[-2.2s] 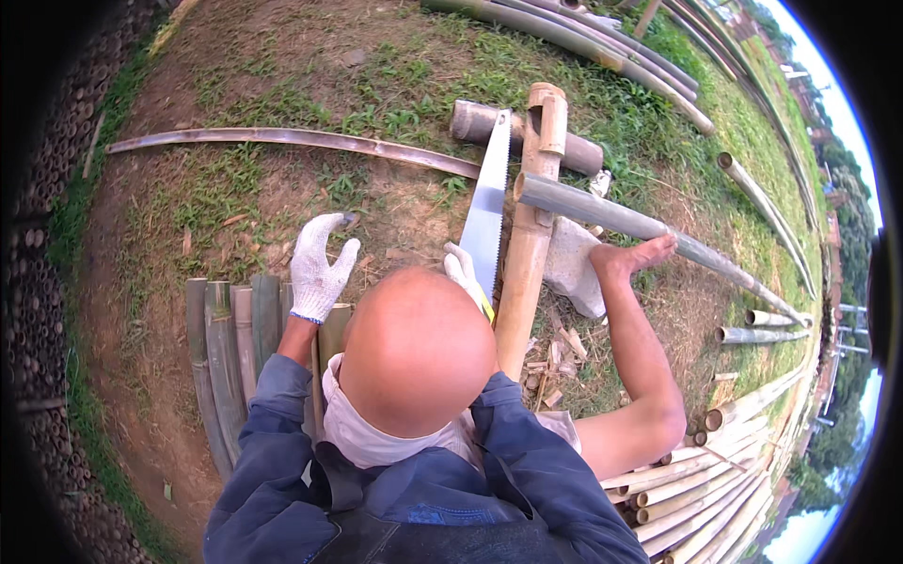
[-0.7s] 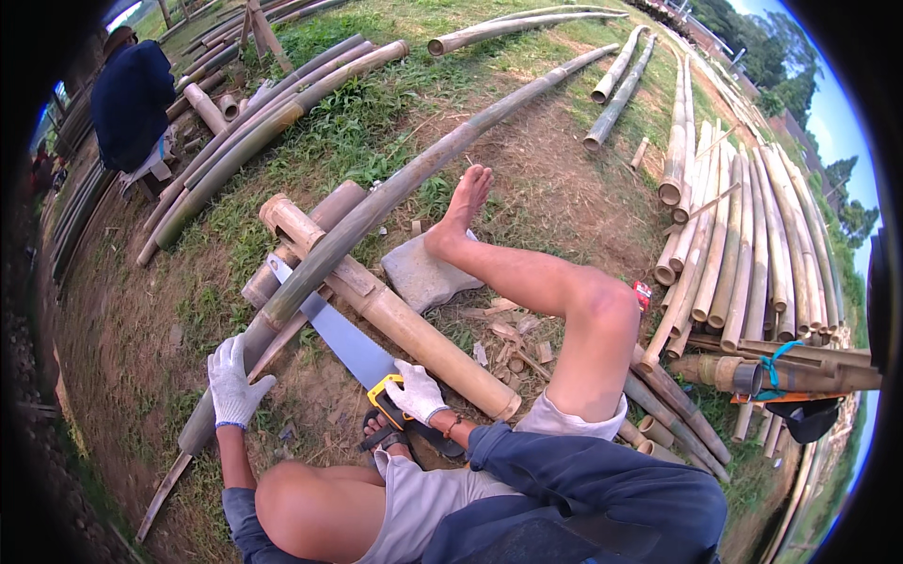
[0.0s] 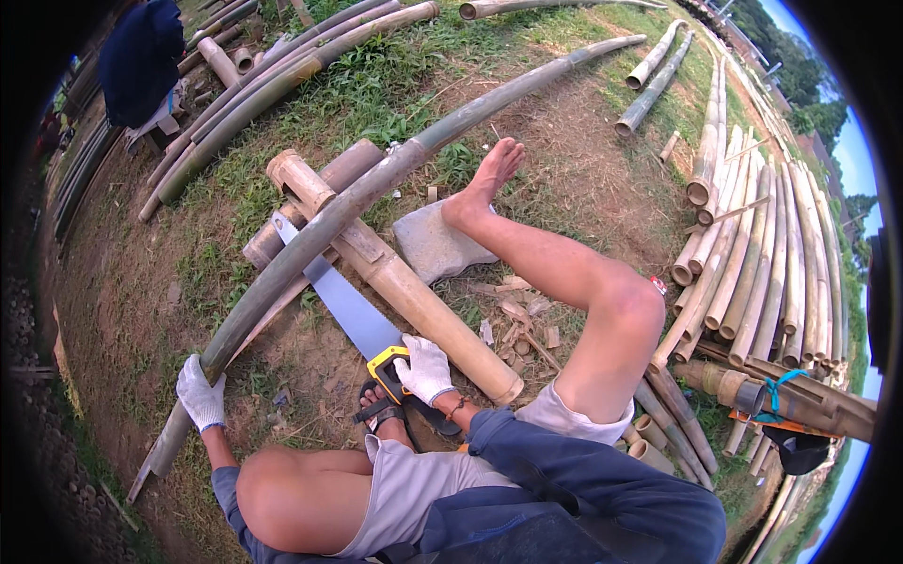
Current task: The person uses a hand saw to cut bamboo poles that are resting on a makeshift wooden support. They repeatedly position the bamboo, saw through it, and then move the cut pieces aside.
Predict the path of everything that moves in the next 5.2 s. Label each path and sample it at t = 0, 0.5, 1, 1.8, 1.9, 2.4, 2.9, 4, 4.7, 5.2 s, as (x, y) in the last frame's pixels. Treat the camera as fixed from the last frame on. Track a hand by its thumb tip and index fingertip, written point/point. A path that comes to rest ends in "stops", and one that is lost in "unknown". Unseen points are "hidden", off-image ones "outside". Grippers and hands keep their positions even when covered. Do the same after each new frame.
long green bamboo pole: (346, 206) (307, 255) (347, 213) stops
split bamboo strip: (271, 313) (271, 313) (238, 368) (267, 435) (275, 427) (297, 389) (250, 353) (305, 289) (294, 261) (302, 258)
hand saw with yellow and black handle: (360, 321) (374, 323) (391, 313) (399, 341) stops
left hand: (218, 378)/(195, 354) (227, 400)/(214, 391) (275, 333)/(266, 318) (350, 408)/(339, 383) (375, 389)/(362, 355) (270, 416)/(256, 408) (233, 393)/(216, 372) (260, 340)/(248, 331) (233, 338)/(221, 322) (275, 291)/(262, 290)
right hand: (398, 362)/(408, 338) (404, 346)/(416, 325) (432, 350)/(434, 342) (395, 382)/(369, 355) (382, 393)/(361, 369) (439, 322)/(407, 285) (395, 235)/(360, 206) (375, 244)/(360, 222) (350, 209)/(338, 195) (395, 176)/(384, 162)

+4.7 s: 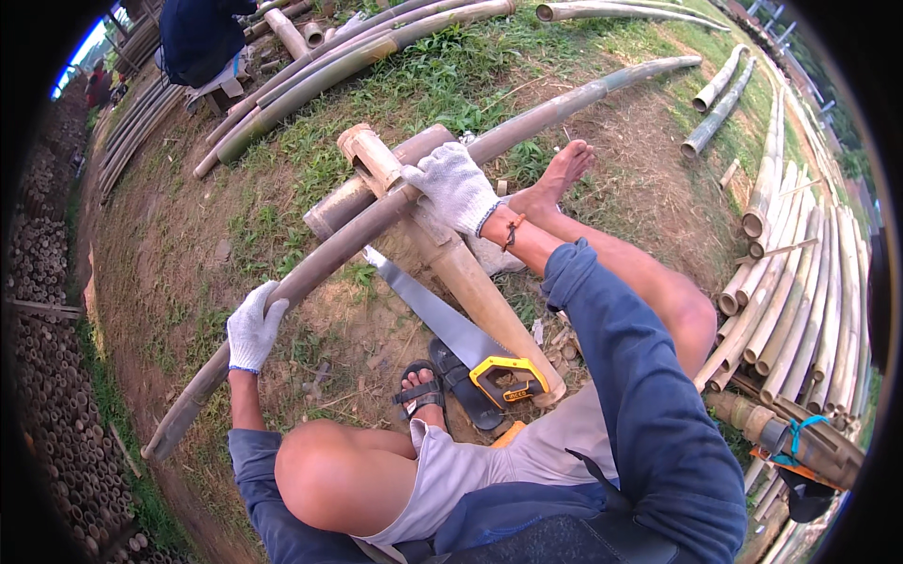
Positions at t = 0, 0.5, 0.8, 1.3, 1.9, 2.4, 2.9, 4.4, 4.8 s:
long green bamboo pole: (416, 183) (416, 183) (416, 183) (416, 183) (416, 183) (416, 183) (416, 183) (378, 217) (369, 227)
split bamboo strip: (360, 233) (360, 231) (328, 265) (340, 247) (412, 189) (371, 211) (420, 179) (423, 271) (438, 237)
left hand: (284, 301)/(273, 283) (334, 260)/(320, 258) (349, 257)/(328, 253) (307, 279)/(285, 272) (367, 239)/(345, 221) (375, 234)/(357, 222) (359, 237)/(345, 233) (309, 310)/(285, 269) (330, 295)/(306, 270)
right hand: (424, 189)/(413, 174) (470, 165)/(459, 149) (467, 173)/(450, 153) (546, 117)/(540, 106) (491, 150)/(478, 143) (490, 148)/(472, 127) (464, 158)/(460, 153) (474, 229)/(464, 226) (514, 175)/(503, 165)

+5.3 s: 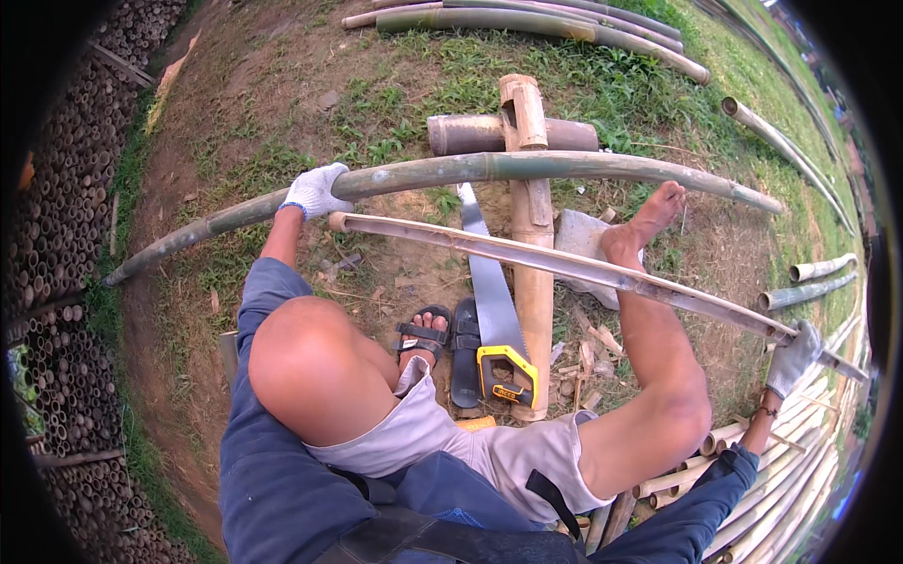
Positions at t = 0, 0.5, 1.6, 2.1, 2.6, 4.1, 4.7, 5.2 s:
long green bamboo pole: (416, 173) (458, 169) (517, 163) (508, 162) (507, 164) (435, 184) (435, 178) (432, 175)
split bamboo strip: (621, 279) (683, 213) (657, 123) stops
hand saw with yellow and black handle: (494, 300) (494, 300) (489, 296) (491, 308) (556, 358) (521, 255) (517, 243) (521, 289)
left hand: (350, 208)/(346, 172) (391, 199)/(395, 155) (481, 188)/(469, 153) (482, 188)/(469, 154) (484, 189)/(471, 152) (474, 187)/(463, 160) stops
right hand: (792, 327)/(801, 320) (757, 325)/(767, 314) (477, 343)/(478, 338) (484, 378)/(486, 372) (554, 435)/(571, 395) (522, 335)/(542, 310) (519, 321)/(537, 295) (517, 387)/(542, 364)

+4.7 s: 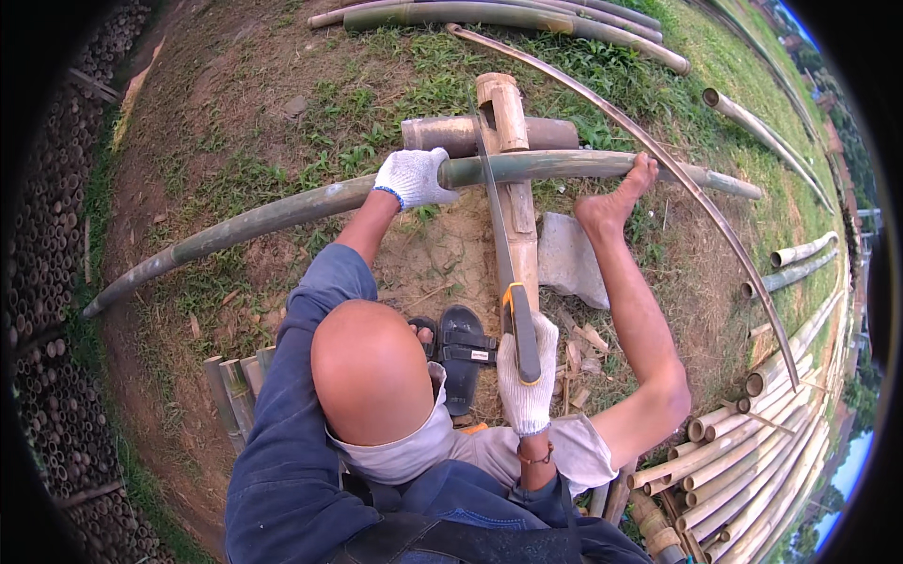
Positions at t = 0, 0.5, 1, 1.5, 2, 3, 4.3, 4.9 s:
hand saw with yellow and black handle: (504, 261) (509, 309) (509, 278) (497, 208) (498, 181) (505, 259) (491, 177) (488, 169)
right hand: (509, 336)/(525, 309) (510, 402)/(535, 380) (513, 367)/(532, 346) (506, 279)/(523, 256) (494, 250)/(511, 230) (506, 338)/(523, 315) (484, 227)/(499, 211) (489, 218)/(504, 202)

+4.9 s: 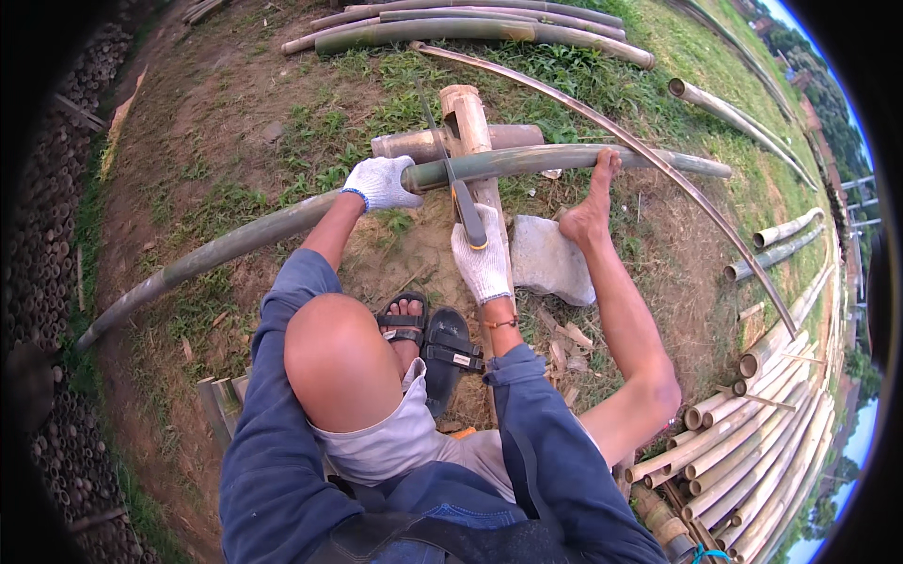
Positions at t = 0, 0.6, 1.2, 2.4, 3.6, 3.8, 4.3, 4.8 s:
hand saw with yellow and black handle: (453, 178) (456, 183) (456, 191) (459, 196) (459, 199) (459, 223) (459, 219) (458, 211)
right hand: (457, 225)/(470, 208) (461, 236)/(474, 219) (463, 248)/(477, 229) (458, 254)/(475, 234) (459, 256)/(475, 242) (456, 272)/(473, 260) (451, 268)/(469, 259) (448, 262)/(465, 255)

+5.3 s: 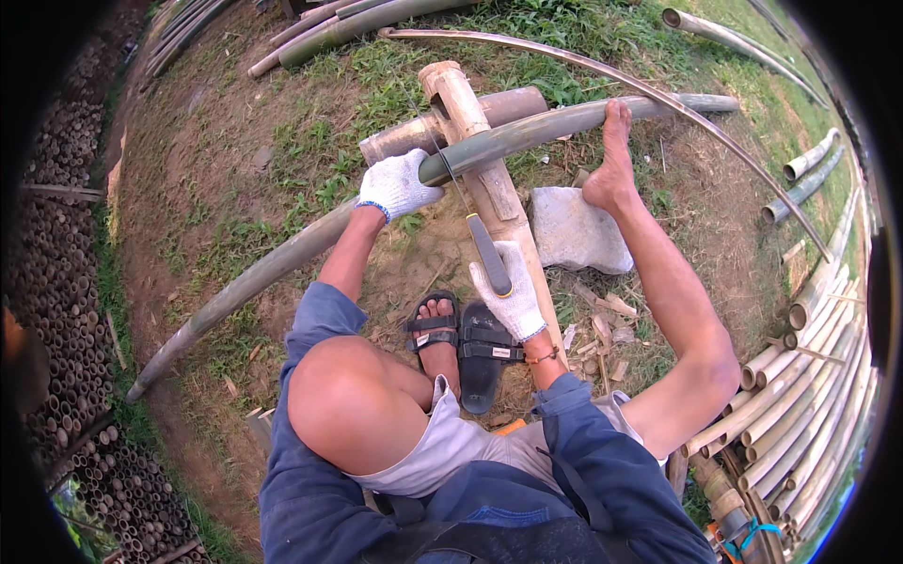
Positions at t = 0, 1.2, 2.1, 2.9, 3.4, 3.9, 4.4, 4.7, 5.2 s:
hand saw with yellow and black handle: (466, 204) (457, 192) (459, 201) (448, 181) (464, 197) (481, 265) (496, 285) (482, 262) (457, 221)
left hand: (439, 191)/(424, 168) (436, 191)/(421, 168) (436, 189)/(421, 168) (428, 185)/(413, 161) (430, 189)/(419, 158) (430, 191)/(415, 159) (430, 190)/(416, 161) (428, 192)/(416, 165) (413, 198)/(398, 173)
right hand: (466, 270)/(486, 253) (460, 266)/(477, 252) (461, 265)/(480, 248) (457, 252)/(476, 236) (477, 287)/(497, 266) (497, 360)/(509, 340) (514, 398)/(533, 372) (493, 345)/(511, 321) (469, 284)/(487, 269)

